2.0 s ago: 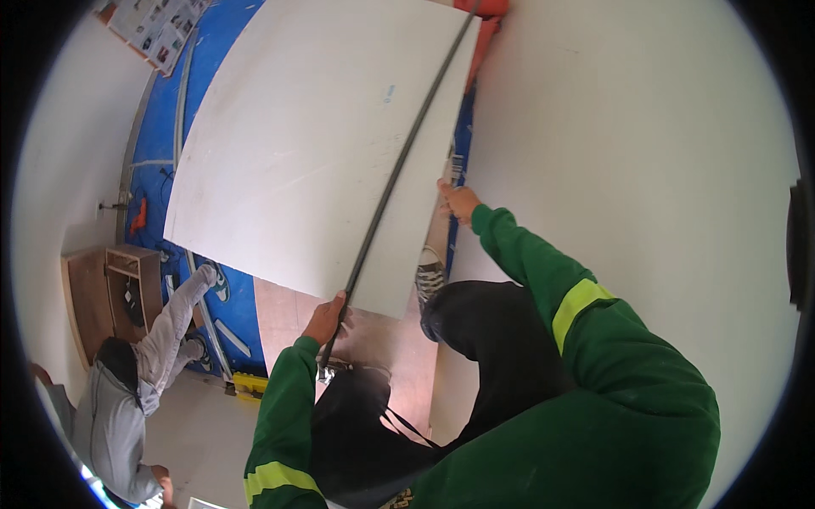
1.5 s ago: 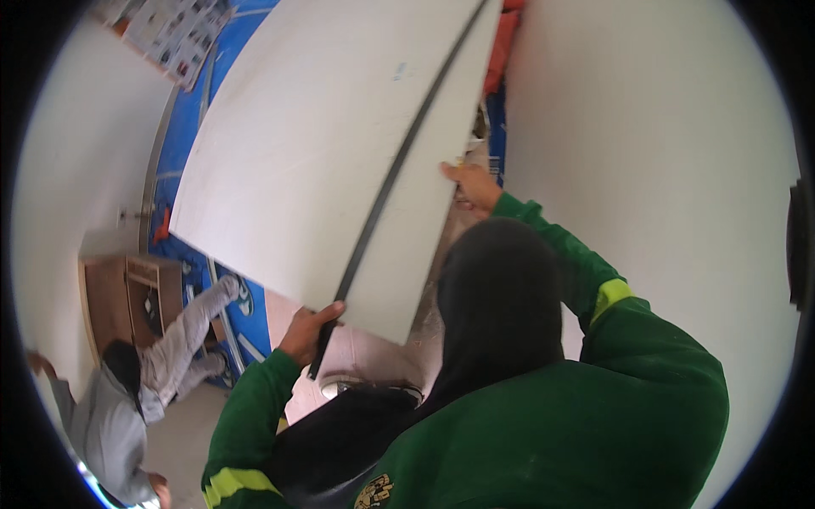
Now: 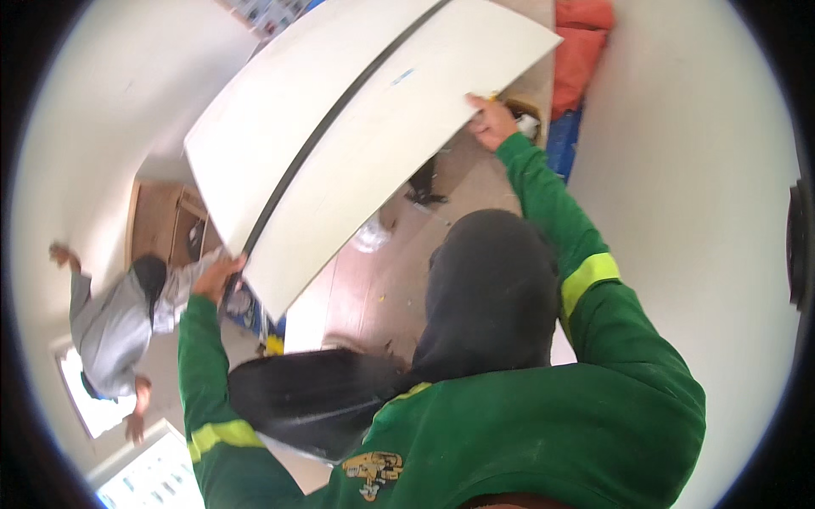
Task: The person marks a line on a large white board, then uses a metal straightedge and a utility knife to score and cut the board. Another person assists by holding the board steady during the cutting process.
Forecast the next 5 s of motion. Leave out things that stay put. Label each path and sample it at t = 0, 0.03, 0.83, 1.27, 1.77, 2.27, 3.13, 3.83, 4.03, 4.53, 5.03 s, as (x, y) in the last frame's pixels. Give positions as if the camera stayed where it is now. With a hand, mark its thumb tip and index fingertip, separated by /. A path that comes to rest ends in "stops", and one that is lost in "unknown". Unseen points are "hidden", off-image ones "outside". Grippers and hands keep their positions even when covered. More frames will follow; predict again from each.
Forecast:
large white board: (350, 134) (351, 133) (294, 119) (290, 112) (296, 129) (294, 126) (351, 169) (284, 189) (238, 202) (186, 152) (309, 125)
long dark metal straightedge: (325, 125) (325, 123) (283, 114) (274, 92) (271, 111) (262, 113) (310, 180) (233, 188) (188, 194) (171, 110) (261, 101)
yellow and black utility knife: hidden hidden (369, 112) (369, 112) (369, 112) (369, 112) (369, 112) (369, 112) (369, 112) (369, 112) (402, 128)
yellow pencil: (492, 97) (491, 95) hidden hidden hidden hidden hidden (471, 193) (473, 190) hidden hidden
cardboard box of black screws: hidden hidden (424, 73) (412, 71) (433, 70) (441, 86) hidden (462, 91) stops
left hand: (241, 255)/(242, 259) (242, 259)/(244, 263) (209, 238)/(223, 249) (191, 235)/(209, 236) (202, 244)/(220, 248) (201, 242)/(211, 246) (269, 294)/(272, 292) (192, 292)/(193, 289) (153, 271)/(159, 267) (95, 257)/(109, 259) (165, 281)/(164, 282)
right hand: (469, 93)/(465, 93) (467, 95)/(465, 94) outside/(447, 5) (422, 82)/(432, 68) (443, 86)/(441, 84) (439, 116)/(442, 108) (457, 80)/(452, 74) (475, 205)/(475, 191) (478, 199)/(480, 185) (437, 174)/(438, 159) (356, 122)/(356, 105)

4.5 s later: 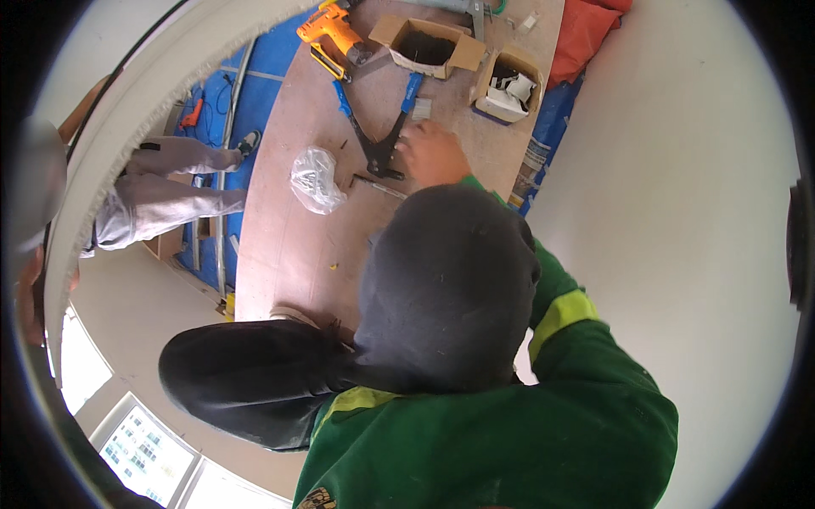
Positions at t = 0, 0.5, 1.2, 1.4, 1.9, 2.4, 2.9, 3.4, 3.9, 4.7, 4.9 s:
large white board: (115, 127) (237, 82) (222, 91) (208, 92) (225, 117) (238, 106) (239, 99) (239, 99) (239, 99) (249, 85) (254, 102)
long dark metal straightedge: (108, 79) (202, 60) (238, 52) (220, 64) (205, 108) (249, 67) (280, 94) (311, 129) (307, 153) (287, 128) (284, 133)
yellow and black utility knife: (329, 62) (367, 86) (415, 119) (477, 127) outside (487, 68) (368, 26) (345, 101) (342, 124) (491, 11) (528, 12)
left hand: (38, 253)/(52, 250) (96, 273)/(101, 269) (151, 262)/(143, 238) (148, 259)/(144, 244) (150, 266)/(152, 250) (166, 291)/(150, 278) (159, 320)/(157, 322) (174, 354)/(170, 355) (193, 349)/(190, 348) (152, 302)/(160, 297) (134, 287)/(142, 280)
right hand: (401, 148)/(404, 130) (318, 81)/(321, 61) (417, 132)/(416, 139) (450, 130)/(435, 137) (449, 20)/(428, 3) (453, 80)/(450, 84) (380, 46)/(379, 14) (367, 89)/(348, 82) (366, 106)/(344, 100) (480, 24)/(493, 27) (498, 14)/(494, 25)

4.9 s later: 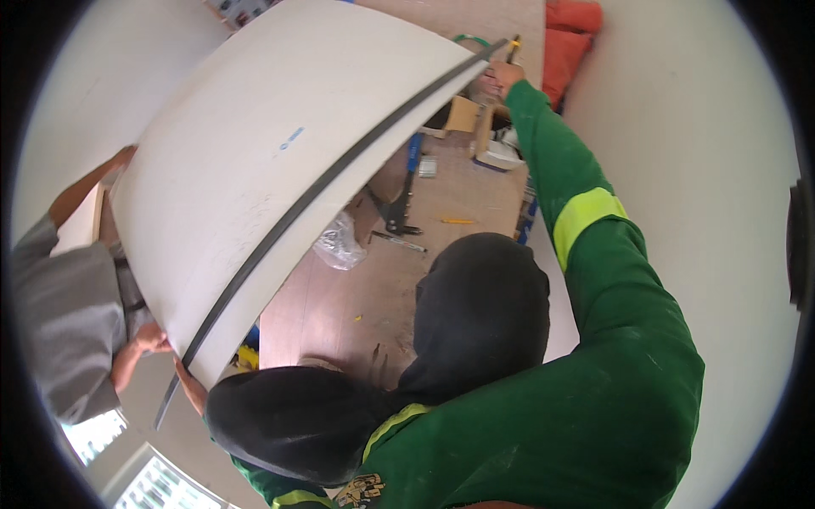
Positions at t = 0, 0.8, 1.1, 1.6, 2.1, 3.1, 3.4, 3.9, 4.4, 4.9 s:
large white board: (267, 165) (262, 186) (257, 181) (234, 225) (250, 222) (264, 258) (267, 265) (266, 269) (215, 271) (215, 271)
long dark metal straightedge: (306, 200) (308, 242) (297, 256) (282, 274) (319, 267) (309, 294) (313, 292) (310, 294) (350, 305) (350, 305)
yellow and black utility knife: (513, 50) (515, 35) (517, 32) (545, 45) (523, 131) (471, 225) (461, 215) (460, 211) (388, 200) (352, 133)
left hand: (167, 348)/(174, 341) (204, 390)/(207, 375) (206, 389)/(217, 378) (183, 409)/(187, 401) (170, 396)/(172, 390) (229, 332)/(239, 325) (231, 331)/(241, 325) (240, 331)/(232, 344) (250, 287)/(230, 247) (339, 163)/(377, 181)
right hand: (486, 56)/(483, 66) (495, 42)/(493, 47) (496, 38)/(498, 46) (518, 58)/(520, 64) (488, 145)/(489, 147) (484, 227)/(469, 208) (475, 225)/(462, 210) (461, 226)/(461, 209) (416, 206)/(409, 184) (401, 135)/(382, 121)

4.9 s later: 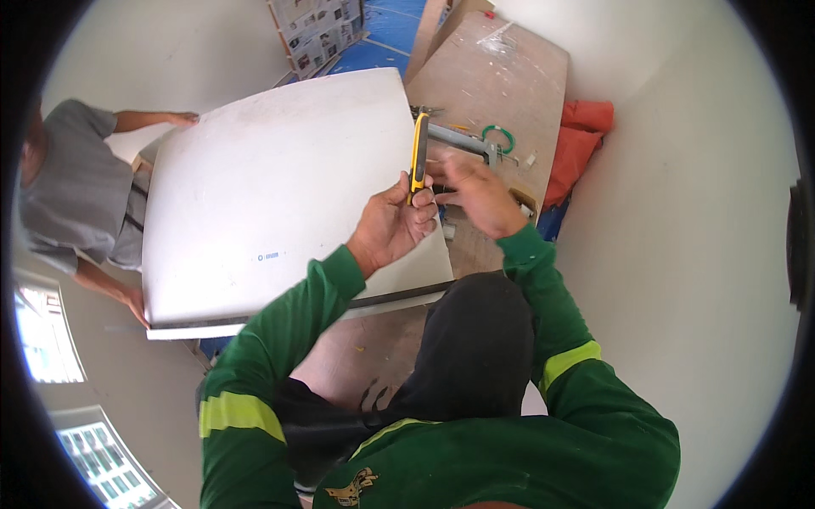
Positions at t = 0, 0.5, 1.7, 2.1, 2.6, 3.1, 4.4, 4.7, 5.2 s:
large white board: (287, 204) (287, 204) (287, 204) (287, 204) (304, 265) (311, 289) (239, 266) stops
long dark metal straightedge: (372, 300) (372, 300) (372, 300) (299, 305) (322, 307) (317, 306) (284, 296) stops
yellow and black utility knife: (419, 155) (430, 171) (377, 207) (373, 211) (415, 215) (453, 270) (456, 260) stops
left hand: (404, 172)/(427, 188) (431, 200)/(430, 189) (286, 288)/(278, 312) (314, 314)/(329, 327) (348, 303)/(359, 313) (350, 299)/(361, 308) (324, 298)/(335, 297) stops
right hand: (449, 162)/(436, 157) (449, 169)/(427, 167) (388, 212)/(396, 219) (378, 219)/(386, 217) (417, 231)/(425, 223) (455, 283)/(458, 269) (462, 274)/(471, 265) stops

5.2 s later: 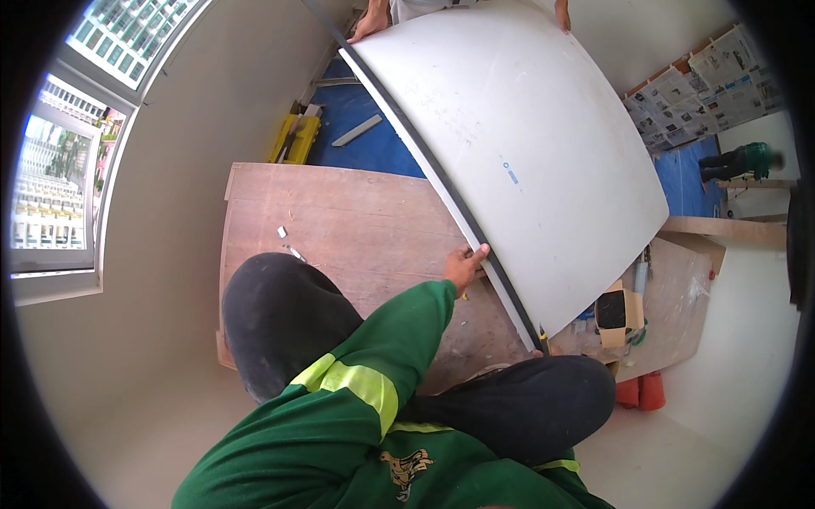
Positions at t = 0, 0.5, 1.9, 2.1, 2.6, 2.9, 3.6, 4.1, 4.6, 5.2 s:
long dark metal straightedge: (448, 185) (448, 187) (451, 176) (449, 174) (446, 179) (445, 179) (458, 202) (466, 227) (467, 231) (453, 200)
yellow and black utility knife: (544, 342) (544, 342) (547, 345) (547, 342) (546, 341) (546, 341) (544, 343) (543, 345) (541, 345) (563, 338)
left hand: (486, 245)/(484, 247) (494, 260)/(491, 262) (412, 107)/(391, 95) (408, 106)/(388, 95) (402, 106)/(382, 97) (402, 106)/(382, 96) (398, 107)/(373, 98) (512, 302)/(500, 303) (522, 317)/(514, 319) (527, 313)/(517, 311)
right hand: (533, 350)/(541, 356) (535, 352)/(542, 358) (537, 353)/(545, 357) (536, 351)/(544, 355) (535, 351)/(543, 354) (535, 353)/(543, 355) (533, 354)/(541, 356) (532, 352)/(540, 350) (532, 351)/(539, 349) (550, 340)/(561, 336)

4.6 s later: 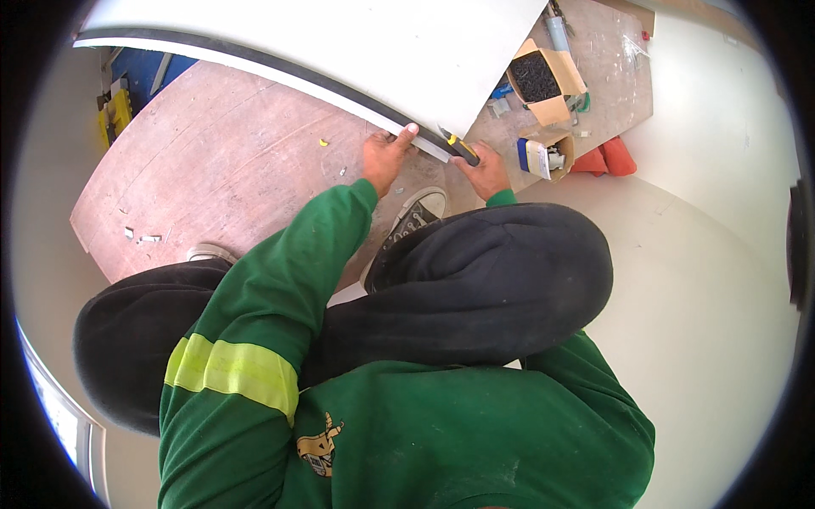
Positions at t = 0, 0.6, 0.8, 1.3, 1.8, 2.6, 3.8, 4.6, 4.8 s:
long dark metal straightedge: (293, 70) (259, 50) (247, 41) (258, 28) (227, 26) (221, 15) (224, 21) (283, 47) (249, 33)
yellow and black utility knife: (461, 148) (485, 131) (402, 21) (114, 25) hidden hidden (101, 32) (165, 35) (192, 40)
left hand: (415, 127)/(411, 133) (419, 120)/(409, 122) (420, 121)/(409, 116) (400, 103)/(380, 103) (307, 57)/(296, 56) (313, 56)/(298, 53) (312, 56)/(298, 52) (308, 58)/(297, 54) (313, 59)/(299, 59)
right hand: (454, 159)/(462, 153) (468, 138)/(482, 128) (417, 41)/(426, 33) (121, 27)/(132, 10) unknown

